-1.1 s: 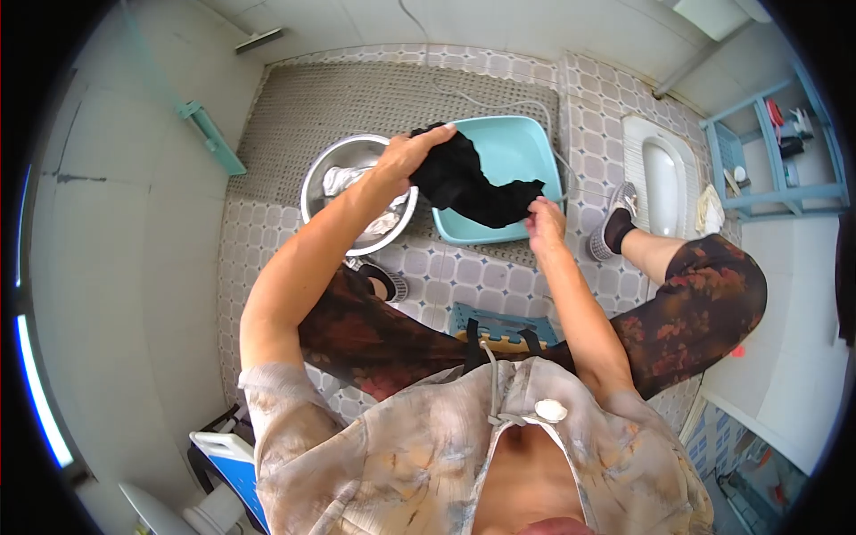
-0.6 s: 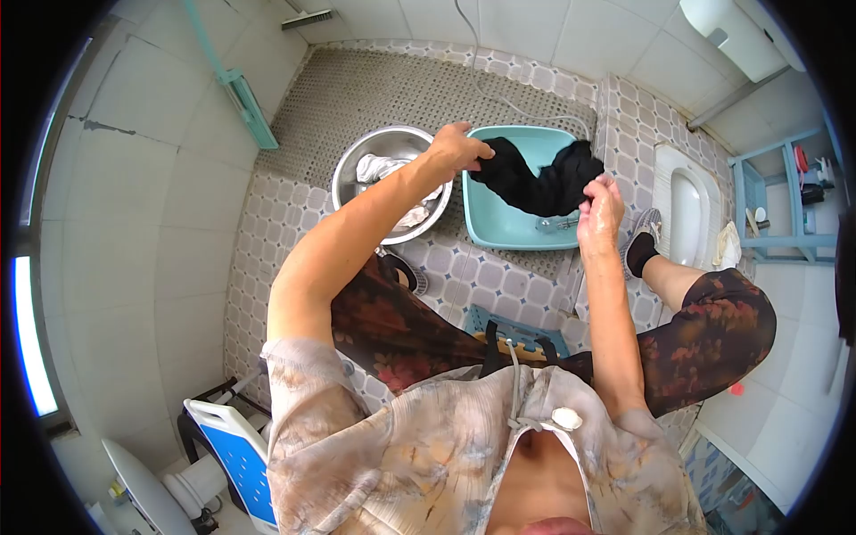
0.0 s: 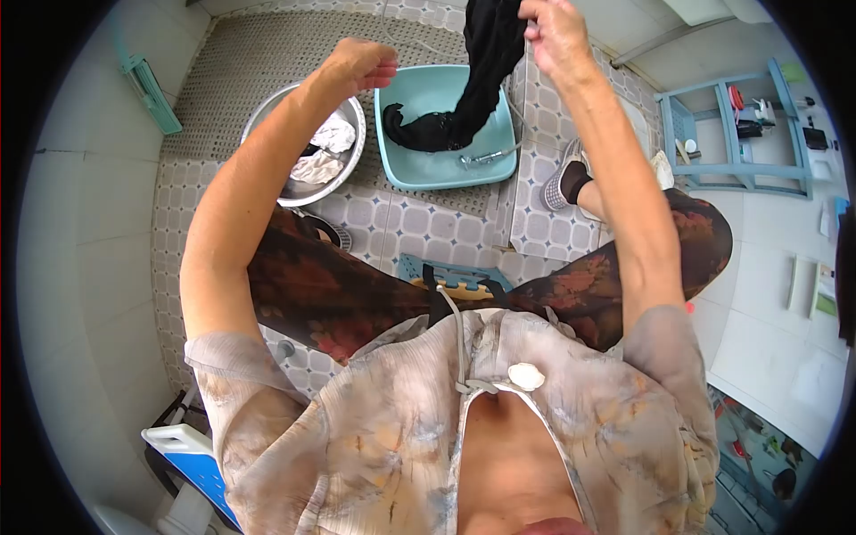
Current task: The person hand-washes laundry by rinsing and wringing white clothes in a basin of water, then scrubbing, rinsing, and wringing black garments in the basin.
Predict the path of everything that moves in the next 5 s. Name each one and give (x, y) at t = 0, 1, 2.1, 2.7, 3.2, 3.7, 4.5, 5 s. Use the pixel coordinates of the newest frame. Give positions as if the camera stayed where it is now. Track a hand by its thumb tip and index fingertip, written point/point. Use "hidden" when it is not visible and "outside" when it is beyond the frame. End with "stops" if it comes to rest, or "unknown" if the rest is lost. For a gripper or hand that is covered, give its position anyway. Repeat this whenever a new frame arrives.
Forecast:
black garment: (479, 87) (450, 120) (444, 121) (451, 119) (447, 132) (451, 121) (452, 128) (446, 134)
left hand: (396, 52)/(394, 54) (430, 152)/(428, 132) (410, 130)/(430, 127) (443, 125)/(422, 122) (429, 122)/(426, 128) (419, 125)/(441, 130) (442, 127)/(416, 121) (431, 142)/(413, 122)
right hand: (521, 4)/(521, 0) (467, 143)/(444, 119) (443, 148)/(443, 134) (459, 106)/(461, 95) (453, 115)/(448, 103) (441, 145)/(443, 130) (448, 113)/(456, 97) (459, 121)/(458, 108)

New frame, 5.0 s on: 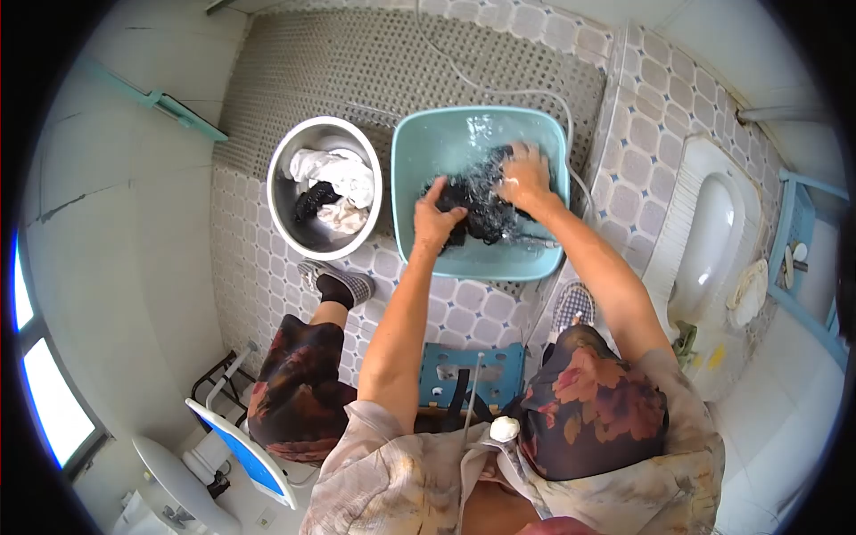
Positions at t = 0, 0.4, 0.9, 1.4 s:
black garment: (481, 203) (479, 199) (490, 187) (474, 184)
left hand: (461, 212)/(444, 180) (446, 220)/(451, 186) (435, 196)/(446, 168) (453, 208)/(439, 191)
right hand: (502, 187)/(505, 166) (491, 203)/(467, 157) (537, 172)/(544, 170) (500, 193)/(486, 161)

